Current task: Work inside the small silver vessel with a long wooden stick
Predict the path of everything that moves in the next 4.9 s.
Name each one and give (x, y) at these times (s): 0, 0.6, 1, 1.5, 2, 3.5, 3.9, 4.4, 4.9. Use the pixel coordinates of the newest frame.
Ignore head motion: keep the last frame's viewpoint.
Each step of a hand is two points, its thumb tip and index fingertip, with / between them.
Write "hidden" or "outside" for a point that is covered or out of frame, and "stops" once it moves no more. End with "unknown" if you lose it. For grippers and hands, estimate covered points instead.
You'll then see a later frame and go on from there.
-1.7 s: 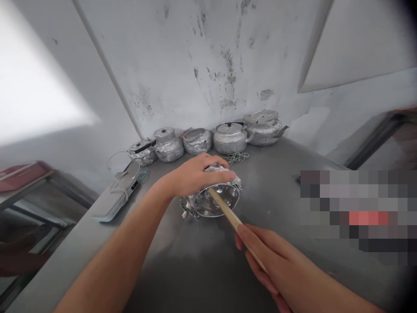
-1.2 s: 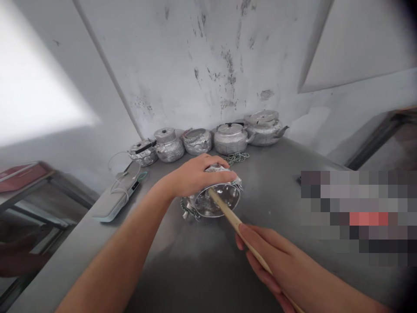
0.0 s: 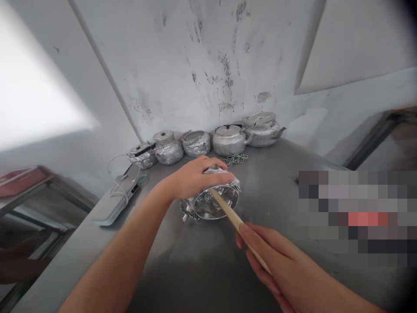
left hand: (235, 176)/(231, 171) (235, 175)/(231, 171) (235, 176)/(231, 172) (235, 175)/(231, 171) (234, 175)/(232, 171) (232, 174)/(231, 171) (233, 175)/(231, 173) (232, 177)/(230, 171) (231, 177)/(229, 163)
right hand: (245, 229)/(241, 254) (244, 229)/(240, 254) (243, 233)/(237, 253) (243, 232)/(238, 254) (243, 234)/(237, 253) (238, 229)/(236, 248) stops

